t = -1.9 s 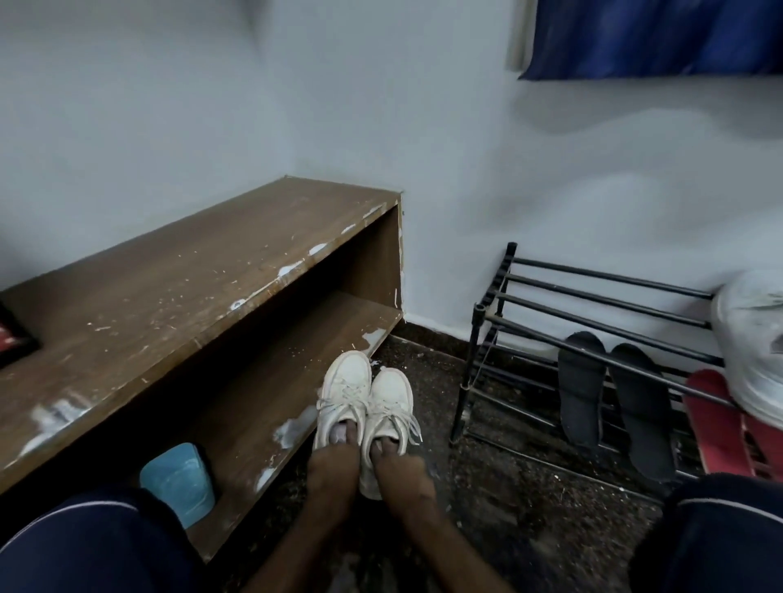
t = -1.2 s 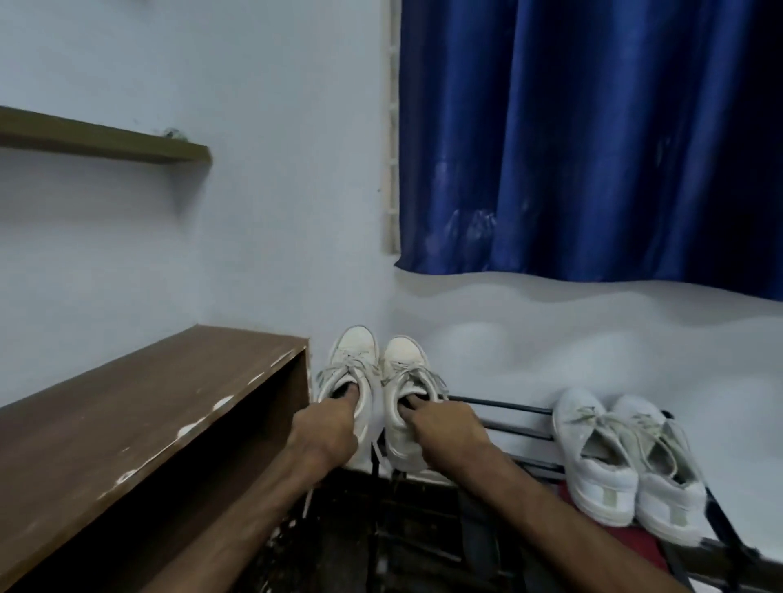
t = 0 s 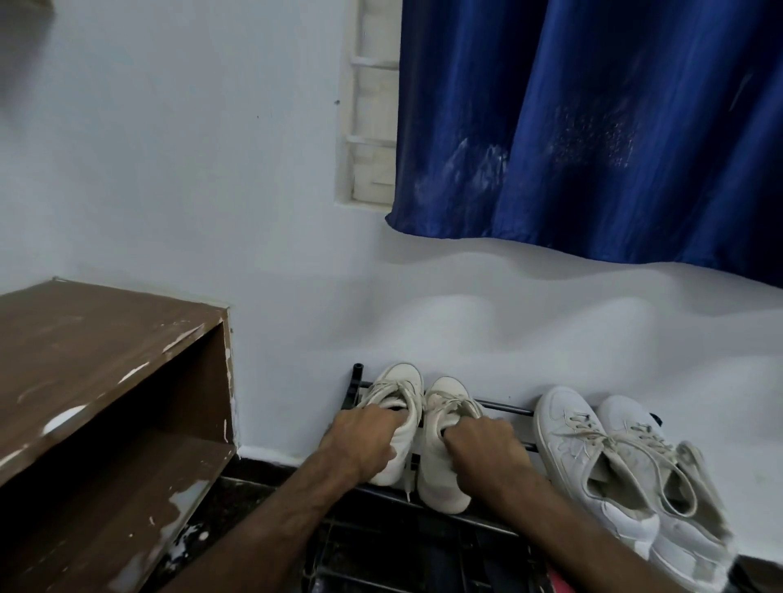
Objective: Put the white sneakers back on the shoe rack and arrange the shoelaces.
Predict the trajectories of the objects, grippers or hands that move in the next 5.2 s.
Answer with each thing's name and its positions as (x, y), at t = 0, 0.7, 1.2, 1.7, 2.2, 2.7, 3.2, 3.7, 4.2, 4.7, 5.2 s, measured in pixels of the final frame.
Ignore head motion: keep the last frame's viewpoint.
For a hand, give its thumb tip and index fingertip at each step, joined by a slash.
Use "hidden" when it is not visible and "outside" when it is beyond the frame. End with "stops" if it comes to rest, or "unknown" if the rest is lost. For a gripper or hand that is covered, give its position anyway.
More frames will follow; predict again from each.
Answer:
off-white sneaker with pink heel stripe: (394, 413) (394, 418) (392, 419) (403, 417) (403, 420) (399, 422) (399, 422) (399, 427) (406, 422) (401, 424) (402, 430)
off-white sneaker with pink heel stripe: (447, 438) (462, 459) stops
left hand: (391, 440)/(403, 413) (376, 395)/(383, 387) (360, 376)/(365, 392) (366, 368)/(367, 376) (359, 379)/(355, 390) (350, 427)/(345, 425) (394, 361)/(390, 363) (403, 400)/(391, 395) (384, 369)/(374, 372) (383, 390)/(382, 391) (385, 383)/(389, 381)
right hand: (467, 448)/(455, 435) (405, 388)/(412, 397) (413, 381)/(411, 384) (432, 383)/(433, 377) (443, 390)/(436, 388) (423, 410)/(427, 403) (408, 377)/(405, 384) (418, 403)/(415, 398) (407, 407)/(419, 389) (411, 428)/(431, 430) (395, 411)/(403, 411)

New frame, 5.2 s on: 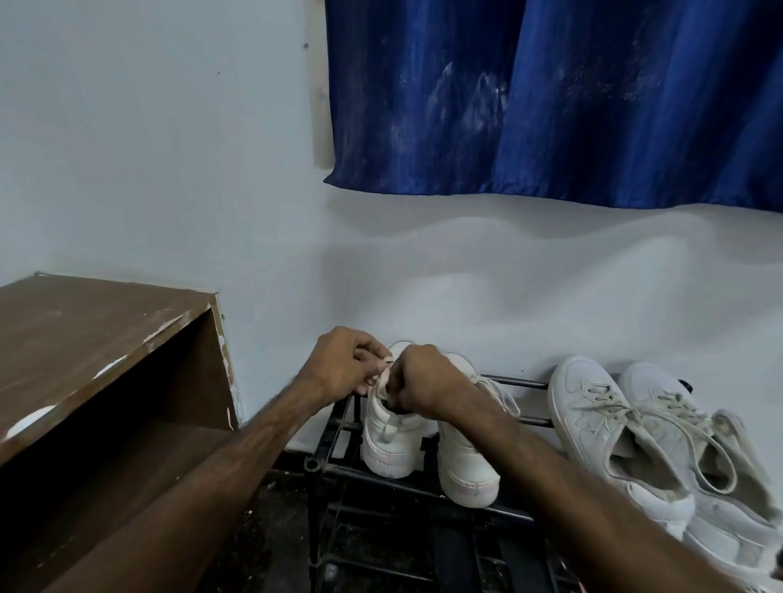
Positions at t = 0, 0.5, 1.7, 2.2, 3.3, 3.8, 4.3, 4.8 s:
off-white sneaker with pink heel stripe: (391, 418) (378, 420) (398, 422) (402, 420) (480, 442) stops
left hand: (380, 364)/(385, 362) (396, 377)/(401, 372) (401, 386)/(398, 367) (387, 350)/(377, 348) (462, 378)/(457, 384) (445, 391)/(442, 396) (477, 423)/(481, 419) (431, 378)/(447, 361)
right hand: (392, 394)/(401, 394) (415, 403)/(432, 400) (413, 376)/(407, 372) (407, 375)/(411, 367) (505, 381)/(508, 389) (498, 401)/(510, 403) (490, 411)/(485, 409) (482, 419)/(475, 416)

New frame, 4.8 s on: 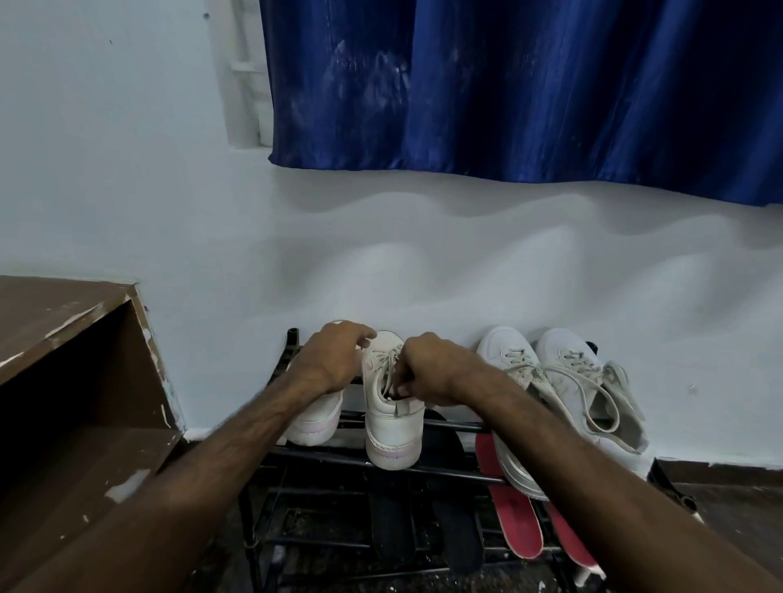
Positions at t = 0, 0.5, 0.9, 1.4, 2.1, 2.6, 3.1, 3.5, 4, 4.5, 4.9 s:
off-white sneaker with pink heel stripe: (316, 403) (316, 403) (316, 403) (316, 403) (316, 403) (316, 403) (319, 383) (313, 395) (314, 396) (321, 387) (321, 387)
off-white sneaker with pink heel stripe: (393, 403) (396, 408) (395, 406) (396, 405) (394, 407) (393, 406) (391, 400) (376, 394) (374, 397) (381, 387) (381, 387)
white sneaker with grey heel tab: (514, 397) (514, 397) (514, 397) (514, 397) (514, 397) (514, 397) (514, 397) (514, 397) (514, 397) (514, 397) (561, 417)
left hand: (357, 353)/(374, 336) (391, 368)/(389, 356) (403, 396)/(393, 334) (389, 379)/(396, 348) (400, 393)/(398, 334) (382, 367)/(388, 332) (328, 420)/(321, 335) (329, 415)/(306, 392) (329, 422)/(307, 393) (462, 344)/(452, 333) (529, 364)/(530, 341)
right hand: (402, 386)/(397, 385) (398, 349)/(398, 378) (424, 379)/(412, 366) (421, 329)/(416, 331) (416, 369)/(413, 350) (414, 348)/(403, 341) (400, 395)/(400, 370) (392, 383)/(384, 368) (383, 389)/(388, 373) (534, 356)/(528, 358) (576, 372)/(577, 367)

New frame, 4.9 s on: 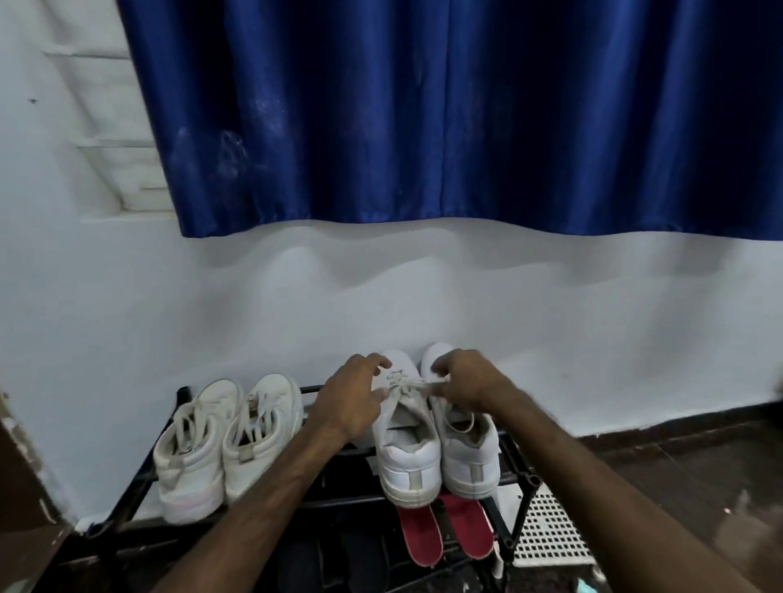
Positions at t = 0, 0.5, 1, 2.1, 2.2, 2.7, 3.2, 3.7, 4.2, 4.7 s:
white sneaker with grey heel tab: (405, 430) (415, 415) (402, 419) (400, 425) stops
left hand: (388, 386)/(390, 364) (390, 382)/(391, 378) (358, 375)/(366, 371) (379, 423)/(396, 419) (378, 425)/(400, 415) (375, 385)/(392, 387) (399, 387)/(414, 387) (401, 424)/(407, 416) (378, 391)/(380, 376) (393, 422)/(377, 399)
right hand: (430, 385)/(435, 379) (422, 352)/(417, 361) (421, 384)/(421, 387) (429, 425)/(410, 430) (434, 424)/(411, 432) (415, 435)/(407, 439) (426, 437)/(395, 443) (429, 406)/(422, 404) (430, 405)/(430, 402) (406, 400)/(412, 392)

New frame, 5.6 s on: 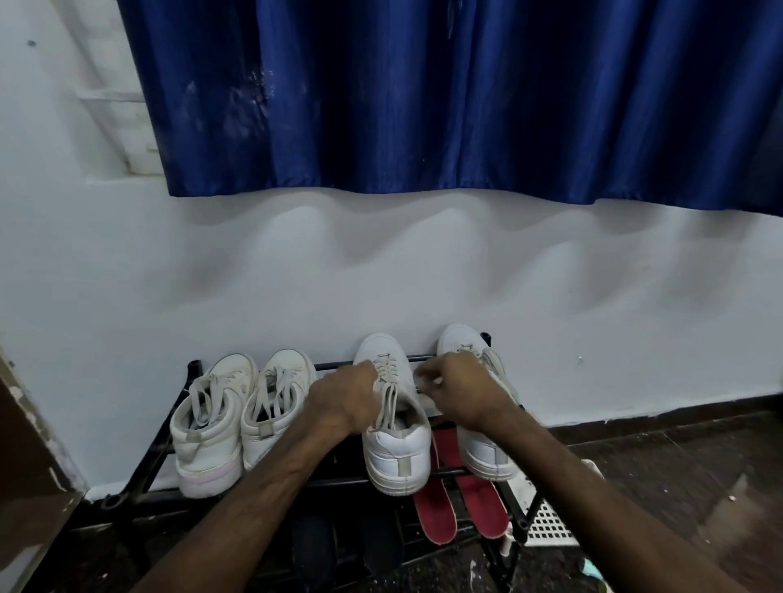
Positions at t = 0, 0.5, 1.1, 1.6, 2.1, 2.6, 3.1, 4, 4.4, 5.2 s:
white sneaker with grey heel tab: (478, 403) (497, 399) (499, 400) (498, 400) (496, 403) (494, 403) (491, 402) (486, 403) (483, 402) (448, 409)
left hand: (373, 386)/(371, 371) (450, 360)/(462, 354) (474, 359)/(469, 362) (473, 346)/(454, 379) (473, 397)/(468, 409) (494, 406)/(487, 409) (474, 412)/(489, 415) (373, 367)/(364, 351) (390, 404)/(363, 378) (377, 418)/(361, 407)
right hand: (425, 381)/(415, 372) (504, 371)/(492, 368) (502, 368)/(493, 359) (509, 340)/(506, 358) (490, 398)/(506, 387) (504, 403)/(508, 411) (505, 395)/(491, 393) (489, 391)/(476, 378) (481, 404)/(475, 361) (465, 391)/(446, 362)

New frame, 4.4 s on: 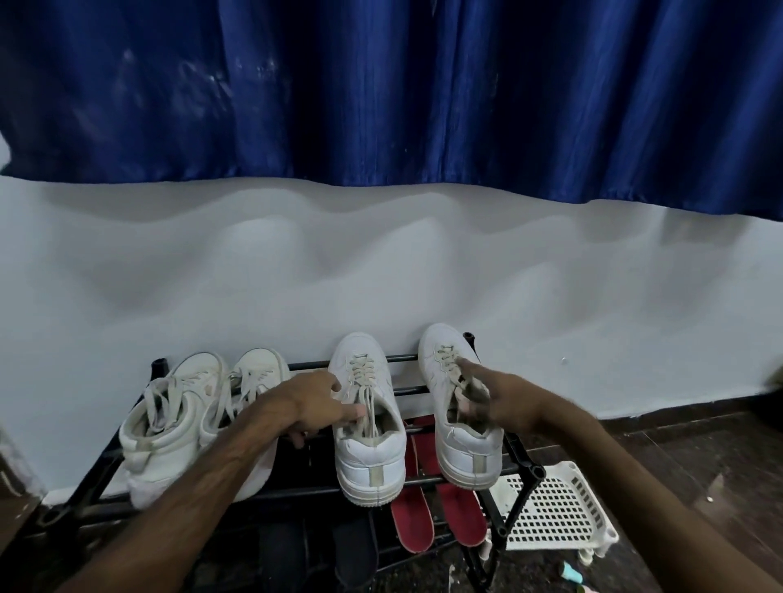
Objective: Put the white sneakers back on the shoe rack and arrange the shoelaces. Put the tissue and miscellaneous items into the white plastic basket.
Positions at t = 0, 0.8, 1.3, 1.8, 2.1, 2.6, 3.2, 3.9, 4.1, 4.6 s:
white sneaker with grey heel tab: (461, 406) (426, 413) (426, 412) (427, 412) (426, 412) (429, 405) stops
left hand: (363, 408)/(336, 380) (350, 423)/(334, 411) (347, 418)/(334, 408) (353, 416)/(335, 402) (378, 379)/(370, 349) (468, 395)/(475, 362) (626, 431)/(622, 387) (661, 471)/(663, 410) (657, 448)/(663, 392) (579, 558)/(586, 521)
right hand: (459, 409)/(454, 362) (443, 395)/(425, 363) (444, 392)/(423, 361) (439, 391)/(423, 365) (432, 382)/(434, 360) (468, 394)/(467, 362) (660, 433)/(667, 384) (685, 458)/(676, 401) (690, 447)/(678, 397) (645, 576)/(648, 547)

